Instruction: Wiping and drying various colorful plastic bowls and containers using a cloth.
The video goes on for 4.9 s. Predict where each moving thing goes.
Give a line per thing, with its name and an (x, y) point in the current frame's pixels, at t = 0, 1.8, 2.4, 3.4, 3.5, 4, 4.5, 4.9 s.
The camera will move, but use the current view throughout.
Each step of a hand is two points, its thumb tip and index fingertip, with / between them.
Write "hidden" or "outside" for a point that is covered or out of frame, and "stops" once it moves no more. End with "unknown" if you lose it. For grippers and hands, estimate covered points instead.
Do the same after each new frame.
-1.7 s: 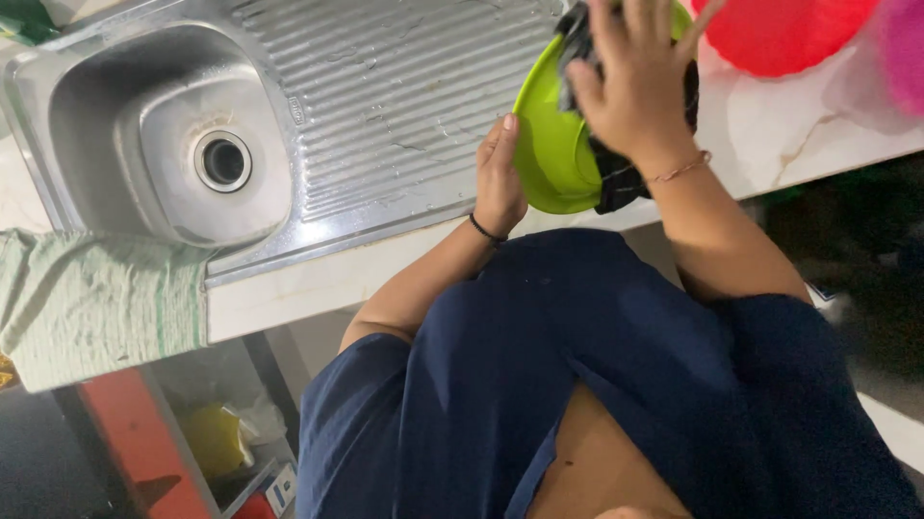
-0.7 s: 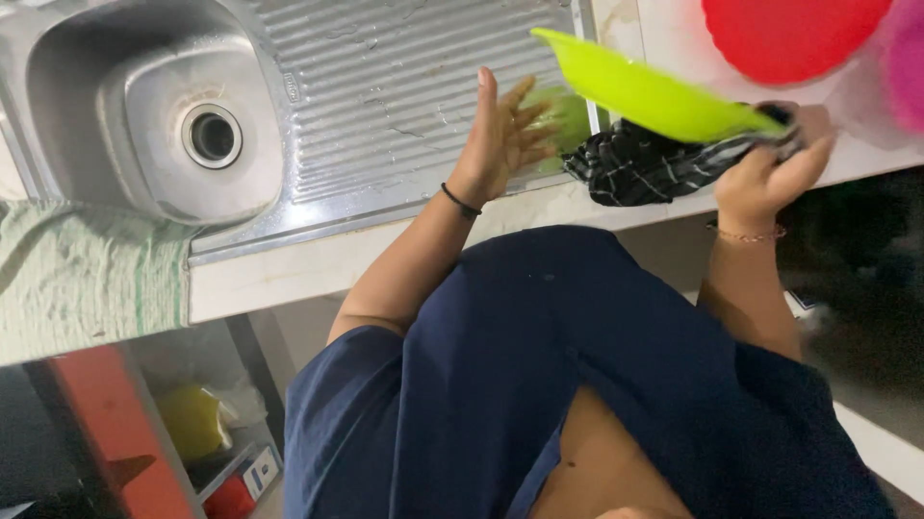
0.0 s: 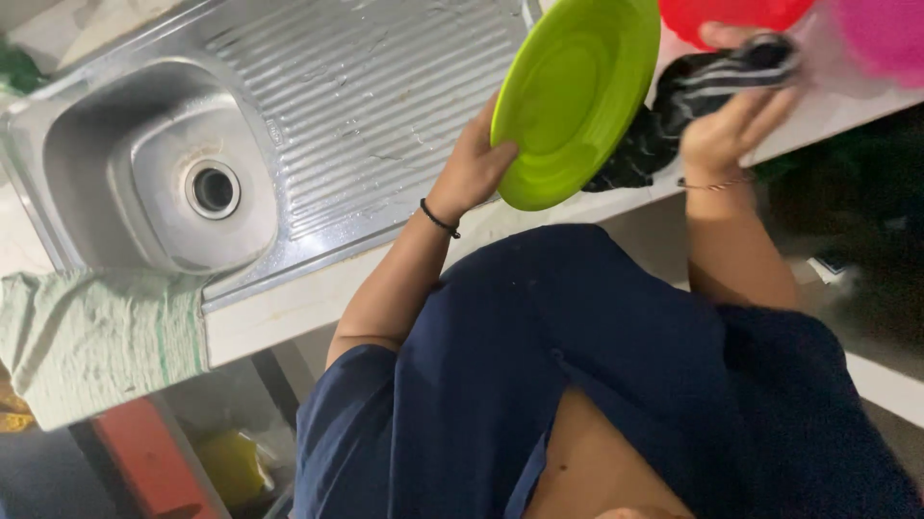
lime green plastic bowl: (575, 98) (564, 145) (570, 152) (571, 152) (568, 152) (533, 89) (529, 90) (561, 107)
black checked cloth: (681, 108) (623, 136) (639, 116) (647, 119) (646, 123) (639, 150) (650, 115) (636, 94)
left hand: (511, 145)/(520, 86) (540, 198)/(533, 126) (522, 162)/(528, 125) (525, 170)/(536, 130) (521, 172)/(532, 133) (485, 148)/(488, 124) (478, 131)/(485, 116) (508, 142)/(516, 126)
right hand: (772, 75)/(773, 35) (646, 17)/(638, 32) (550, 87)/(555, 69) (537, 95)/(554, 89) (546, 86)/(559, 79) (665, 59)/(663, 76) (553, 117)/(581, 49) (542, 79)/(554, 18)

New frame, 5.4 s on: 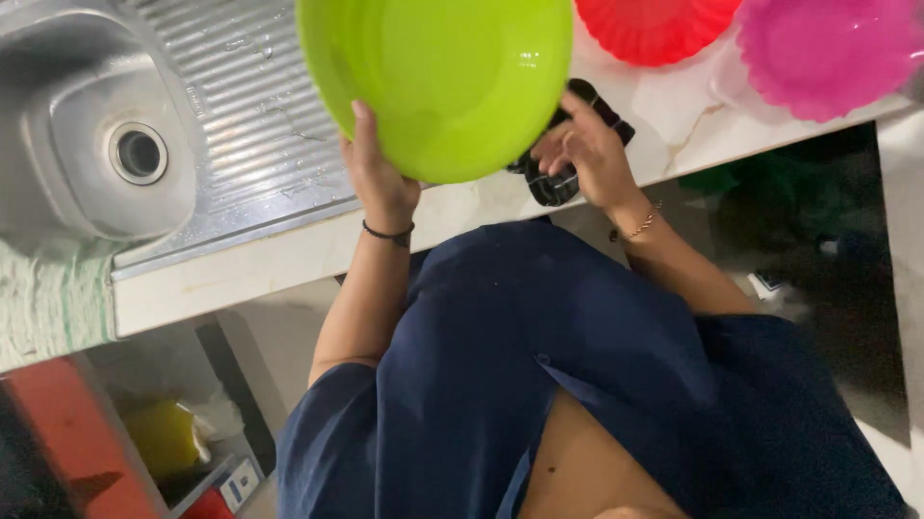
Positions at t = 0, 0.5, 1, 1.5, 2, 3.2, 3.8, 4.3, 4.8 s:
lime green plastic bowl: (436, 61) (515, 30) (576, 12) (570, 13) (592, 2) (658, 19) stops
black checked cloth: (566, 144) (566, 144) (566, 144) (566, 144) (566, 144) (566, 144) (566, 144) (577, 92) (589, 133)
small clear plastic container: hidden hidden hidden hidden hidden hidden hidden (319, 24) (307, 78)
left hand: (385, 116)/(372, 89) (411, 96)/(409, 67) (386, 167)/(366, 135) (395, 175)/(378, 144) (391, 178)/(377, 148) (347, 148)/(328, 119) outside (379, 48)/outside (339, 102)/(283, 42)
right hand: (561, 140)/(559, 89) (583, 98)/(572, 109) (609, 80)/(595, 91) (611, 72)/(602, 85) (624, 62)/(613, 72) (744, 60)/(747, 45) (606, 80)/(597, 72) (552, 104)/(561, 47) (633, 93)/(635, 75)

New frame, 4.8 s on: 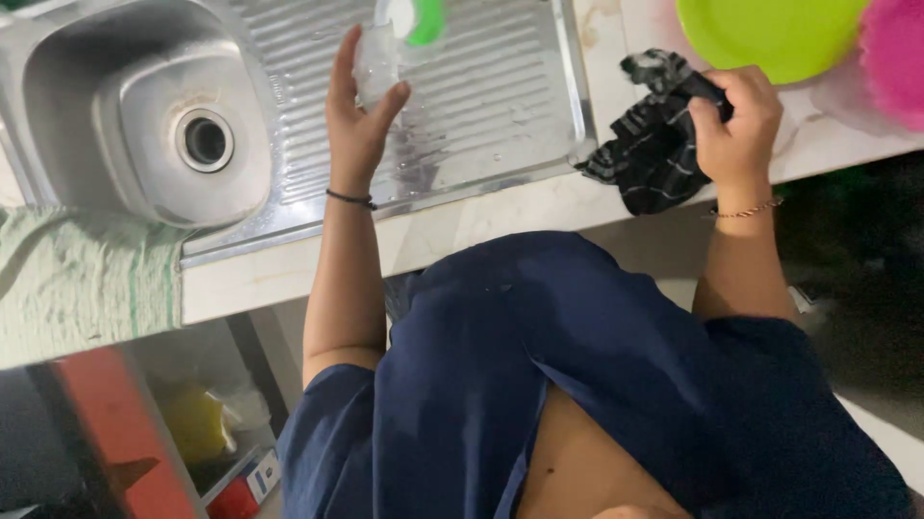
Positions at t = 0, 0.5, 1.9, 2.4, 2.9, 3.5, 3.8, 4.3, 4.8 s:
black checked cloth: (657, 137) (650, 217) (522, 220) (522, 235) (502, 227) (480, 249) (490, 244) (482, 253) (472, 273)
small clear plastic container: (375, 65) (554, 120) (503, 142) (496, 141) (493, 143) (513, 141) (514, 148) (512, 142) (514, 161)
left hand: (405, 90)/(356, 27) (522, 108)/(543, 74) (489, 141)/(490, 105) (456, 134)/(462, 99) (467, 140)/(479, 146) (488, 142)/(505, 149) (495, 146)/(509, 153) (480, 140)/(495, 150) (495, 136)/(505, 151)
right hand: (707, 99)/(711, 81) (636, 129)/(650, 101) (512, 157)/(500, 146) (530, 189)/(516, 165) (583, 101)/(589, 62) (531, 119)/(525, 102) (524, 125)/(524, 111) (562, 96)/(561, 94) (514, 158)/(511, 141)

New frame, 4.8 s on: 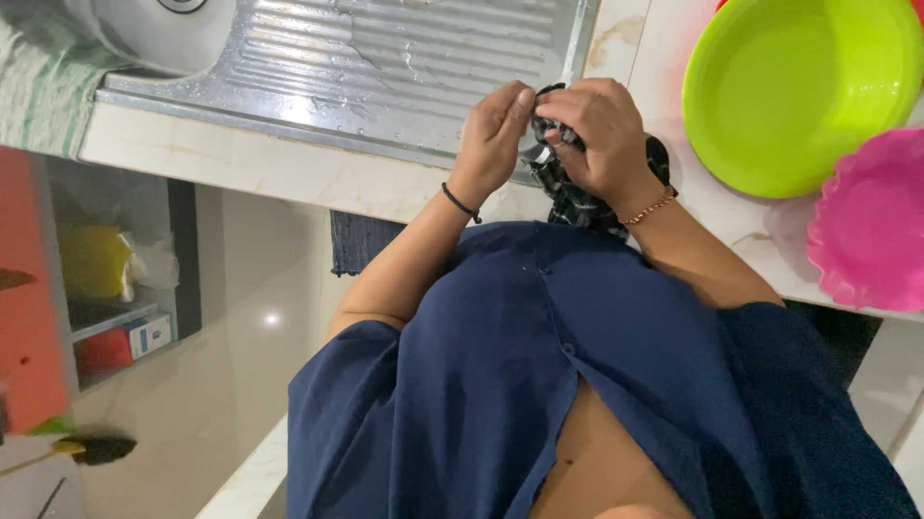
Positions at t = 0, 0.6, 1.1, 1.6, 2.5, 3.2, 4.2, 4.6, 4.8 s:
black checked cloth: (585, 173) (584, 162) (581, 159) (596, 144) (574, 165) (580, 171) (578, 176) stops
small clear plastic container: (540, 127) (541, 111) (531, 64) (522, 67) (527, 90) (521, 121) (530, 125) (525, 115) (522, 107)
left hand: (530, 93)/(531, 114) (508, 94)/(519, 114) (481, 80)/(495, 87) (495, 79)/(514, 78) (478, 77)/(499, 51) (489, 82)/(532, 71) (511, 94)/(529, 68) (517, 98)/(532, 67) (515, 97)/(523, 63)
right hand: (547, 121)/(550, 102) (580, 89)/(575, 75) (588, 89)/(604, 76) (526, 141)/(507, 113) (558, 113)/(571, 75) (516, 131)/(521, 118) (544, 115)/(544, 97) (542, 114)/(540, 96) (531, 138)/(535, 123)

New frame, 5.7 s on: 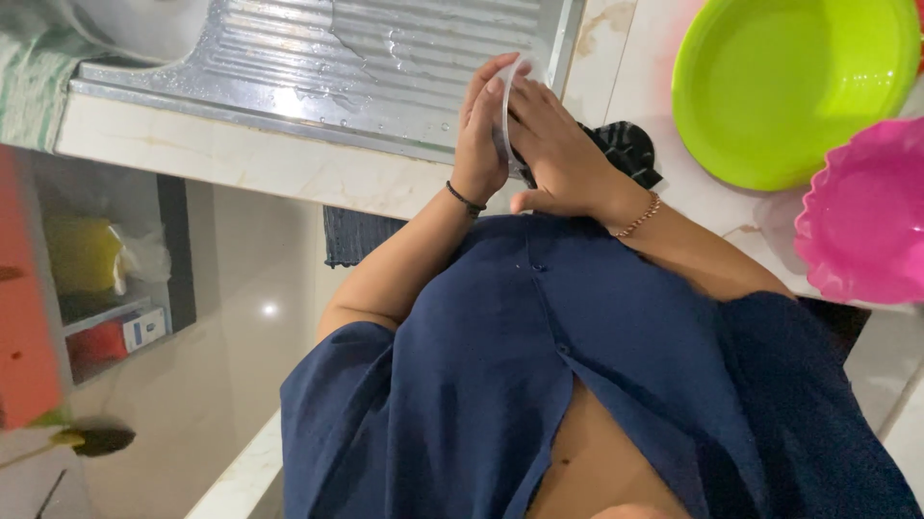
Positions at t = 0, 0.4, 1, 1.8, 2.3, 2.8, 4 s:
black checked cloth: (606, 156) (624, 149) (625, 167) (596, 140) (567, 139) (604, 131) (614, 150)
small clear plastic container: (510, 115) (532, 106) (710, 100) hidden hidden hidden hidden
small clear plastic container: hidden outside outside hidden hidden hidden (539, 120)
left hand: (493, 87)/(511, 60) (510, 77)/(523, 50) (604, 132)/(612, 55) (592, 169)/(617, 129) outside outside (542, 68)/(567, 109)
right hand: (510, 211)/(499, 107) (527, 199)/(536, 124) (680, 165)/(688, 160) unknown

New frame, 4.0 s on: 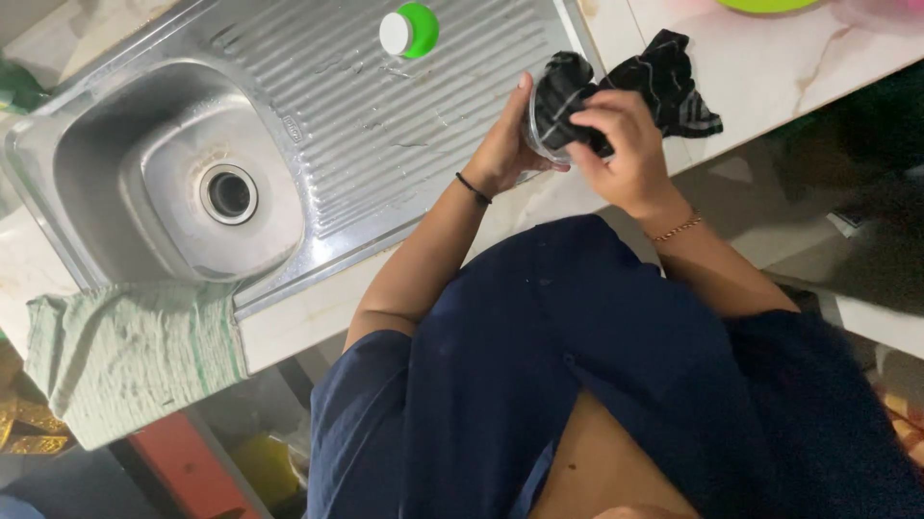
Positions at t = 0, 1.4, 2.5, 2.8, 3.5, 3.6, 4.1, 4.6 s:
black checked cloth: (621, 98) (607, 144) (623, 108) (602, 130) (614, 133) (611, 133) (614, 120) (610, 132)
small clear plastic container: (546, 118) (565, 90) (568, 86) (566, 110) (587, 96) (586, 93) (554, 70) (568, 95)
left hand: (521, 80)/(567, 90) (562, 104)/(568, 56) (539, 86)/(543, 97) (556, 102)/(566, 100) (555, 100)/(567, 106) (554, 98)/(567, 104) (509, 79)/(527, 84) (520, 91)/(534, 101)
right hand: (573, 141)/(582, 115) (570, 136)/(565, 114) (650, 89)/(669, 71) (554, 130)/(558, 109) (620, 81)/(618, 62) (630, 71)/(622, 55) (544, 143)/(542, 141) (604, 99)/(605, 65)

